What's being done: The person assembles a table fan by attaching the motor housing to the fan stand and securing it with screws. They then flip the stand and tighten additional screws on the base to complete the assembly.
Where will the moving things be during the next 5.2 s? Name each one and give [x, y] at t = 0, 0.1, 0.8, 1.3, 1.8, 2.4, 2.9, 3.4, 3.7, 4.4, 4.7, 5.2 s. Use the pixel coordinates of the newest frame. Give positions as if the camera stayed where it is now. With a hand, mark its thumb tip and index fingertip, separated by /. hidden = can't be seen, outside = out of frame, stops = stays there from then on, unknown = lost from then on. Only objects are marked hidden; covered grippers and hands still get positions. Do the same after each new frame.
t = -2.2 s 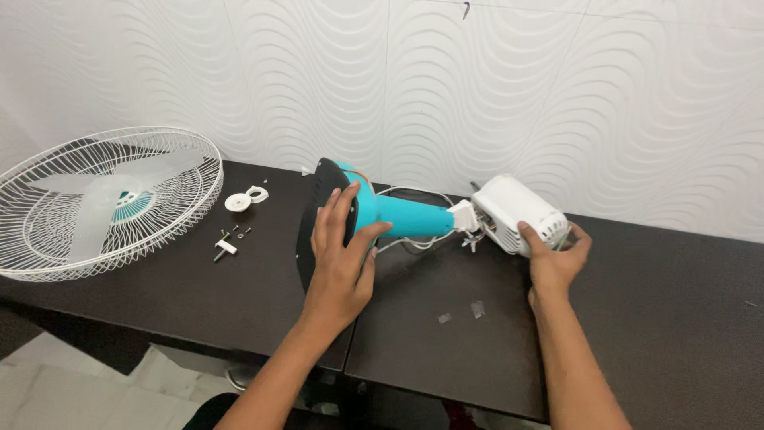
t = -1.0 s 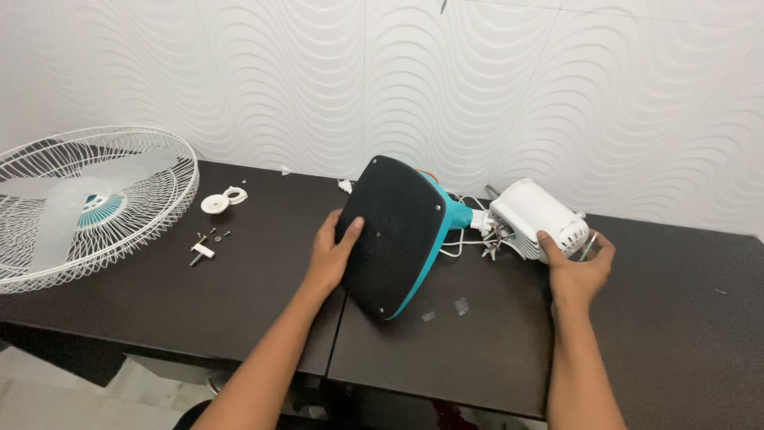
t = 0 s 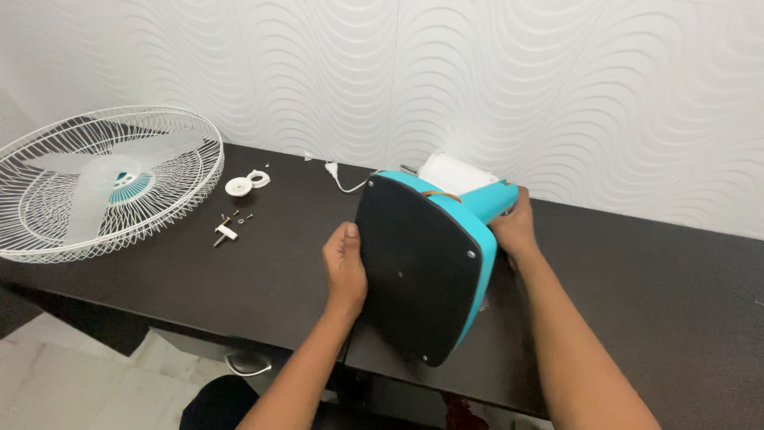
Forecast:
teal fan stand with black base: [424, 263] [440, 271] [503, 265] [525, 254] [471, 226] [455, 221] [476, 222] stops
white fan motor housing: [456, 177] [440, 179] [409, 182] [415, 173] [409, 173] [385, 172] stops
green-handled screwdriver: [561, 241] [562, 246] [571, 283] [590, 274] [535, 238] [514, 238] [542, 248] [457, 287] [469, 303] [464, 309] [464, 307] [447, 298]
small silver screw: hidden hidden hidden [460, 301] [415, 278] [423, 280] [430, 282] stops
left hand: [350, 226]/[355, 254] [367, 232]/[365, 260] [441, 244]/[426, 268] [455, 203]/[462, 176] [390, 194]/[411, 152] [413, 230]/[402, 200] [438, 259]/[433, 233] [435, 262]/[430, 236] [435, 261]/[434, 237] [435, 267]/[439, 245] stops
right hand: [476, 200]/[502, 190] [468, 195]/[487, 192] [619, 258]/[565, 261] [550, 264]/[568, 254] [498, 233]/[518, 216] [480, 231]/[509, 209] [534, 255]/[536, 226] [461, 298]/[462, 275] [460, 300]/[463, 290] [460, 306]/[457, 293] [460, 303]/[453, 295] [451, 302]/[450, 297]

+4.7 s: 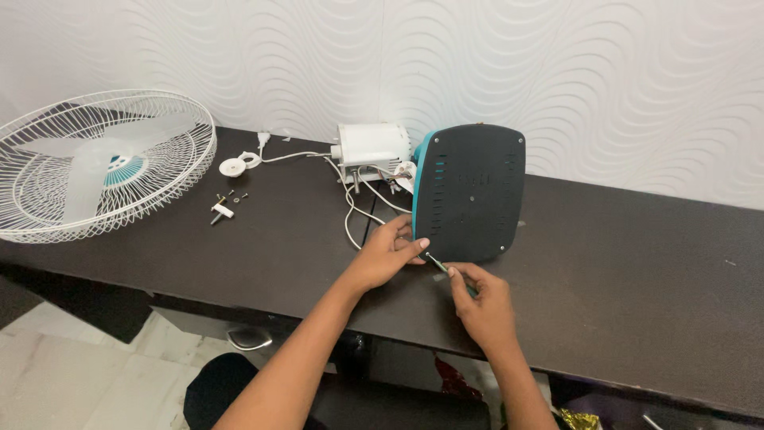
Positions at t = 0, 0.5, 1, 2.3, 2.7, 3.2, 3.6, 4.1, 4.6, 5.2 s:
green-handled screwdriver: [454, 276] [438, 267] [430, 259] [441, 269] [443, 271] [446, 270] [448, 277] [449, 277] [451, 277] [437, 263]
left hand: [426, 240]/[425, 219] [423, 241]/[425, 219] [423, 238]/[426, 216] [424, 239]/[422, 216] [424, 239]/[422, 217] [429, 241]/[418, 234] [430, 242]/[416, 247] [430, 241]/[416, 248] [433, 240]/[414, 256] [431, 241]/[414, 259]
right hand: [450, 272]/[443, 266] [441, 270]/[441, 267] [435, 274]/[436, 261] [443, 269]/[438, 261] [443, 271]/[439, 262] [447, 269]/[443, 263] [446, 274]/[443, 265] [446, 275]/[445, 268] [446, 276]/[445, 266] [461, 296]/[444, 263]

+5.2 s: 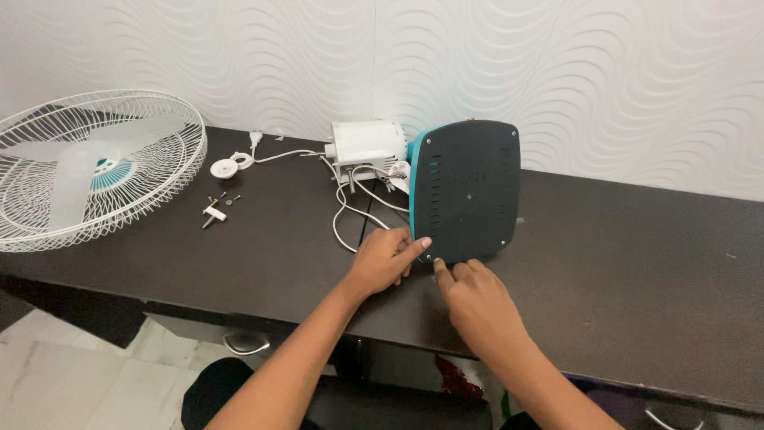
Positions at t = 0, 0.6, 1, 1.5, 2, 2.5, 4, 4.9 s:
green-handled screwdriver: [434, 262] [439, 265] [438, 265] [435, 262] [439, 265] [437, 267] [435, 268] [454, 282]
right hand: [460, 295]/[441, 262] [441, 283]/[451, 262] [444, 273]/[450, 270] [449, 286]/[442, 262] [444, 279]/[446, 263] [441, 283]/[441, 263] [445, 284]/[441, 266] [442, 280]/[446, 276]

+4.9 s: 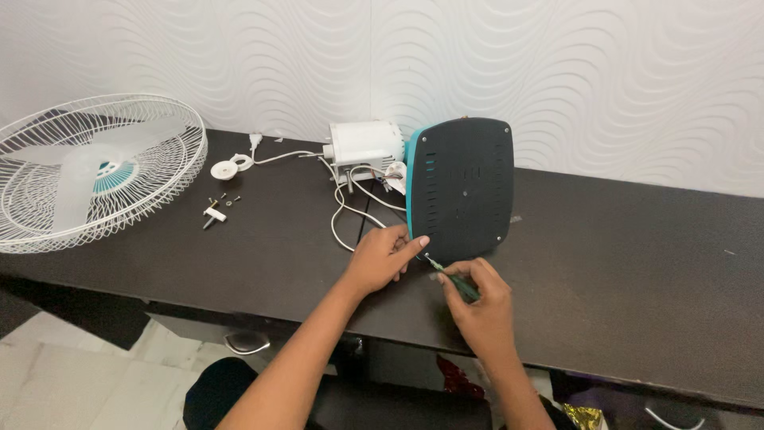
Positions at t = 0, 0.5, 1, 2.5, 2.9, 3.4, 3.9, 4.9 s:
green-handled screwdriver: [454, 279] [462, 271] [462, 270] [436, 274] [438, 266] stops
right hand: [442, 278]/[446, 274] [460, 274]/[458, 263] [457, 273]/[456, 263] [430, 284]/[442, 274] [441, 276]/[441, 263] [442, 272]/[446, 269] [448, 276]/[438, 260] [442, 269]/[450, 267]

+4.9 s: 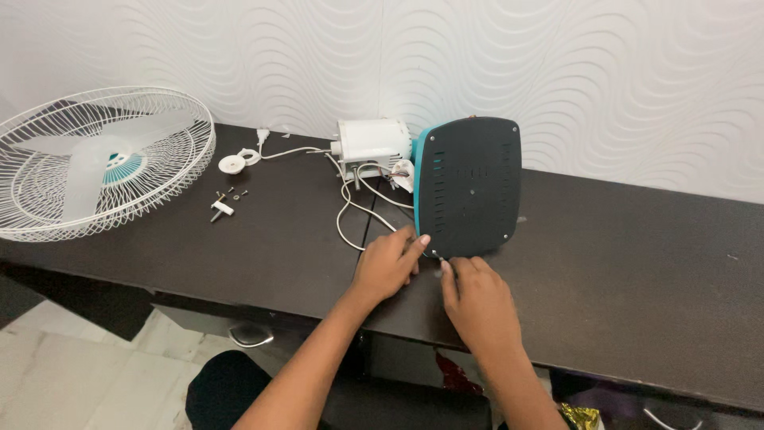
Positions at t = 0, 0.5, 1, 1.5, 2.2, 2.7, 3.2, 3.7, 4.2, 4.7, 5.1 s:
green-handled screwdriver: [442, 260] [441, 263] [441, 261] [442, 264] [445, 265] [444, 265] [449, 271] [448, 265] [455, 249] [449, 253] [449, 253]
right hand: [446, 269]/[453, 267] [449, 279]/[443, 261] [449, 279]/[446, 261] [443, 271]/[449, 266] [440, 276]/[449, 266] [454, 278]/[453, 267] [445, 279]/[453, 270] [440, 262]/[443, 261] [435, 256]/[447, 254] stops

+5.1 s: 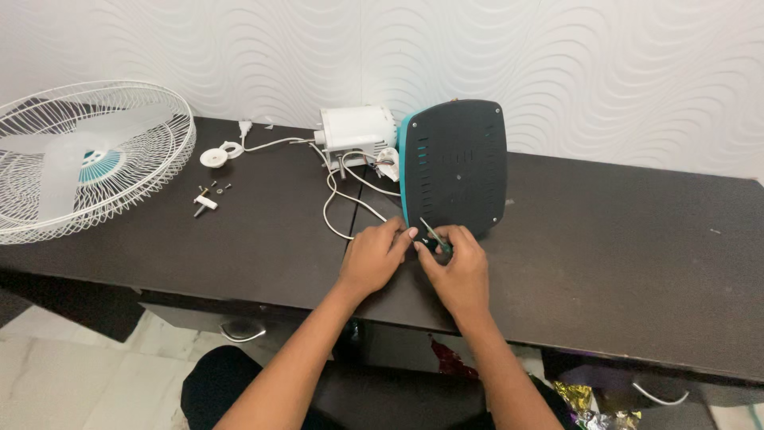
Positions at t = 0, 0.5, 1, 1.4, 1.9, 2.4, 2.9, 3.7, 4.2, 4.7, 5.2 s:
green-handled screwdriver: [437, 238] [436, 238] [438, 239] [442, 239] [453, 238] [448, 242] [444, 245] stops
small silver screw: [425, 240] [424, 241] [426, 241] [425, 241] [431, 236] [427, 241] [308, 206] [262, 182] [262, 182] [263, 181] [264, 187]
left hand: [414, 228]/[403, 243] [414, 229]/[405, 242] [414, 228]/[404, 242] [412, 225]/[404, 232] [423, 251]/[422, 233] [422, 248]/[417, 237] [304, 213]/[300, 207] [259, 186]/[254, 185] [259, 185]/[254, 184] [262, 180]/[256, 177] [286, 176]/[274, 167]
right hand: [419, 245]/[435, 239] [421, 247]/[435, 237] [424, 247]/[434, 240] [427, 245]/[435, 240] [434, 239]/[437, 233] [431, 242]/[430, 237] stops

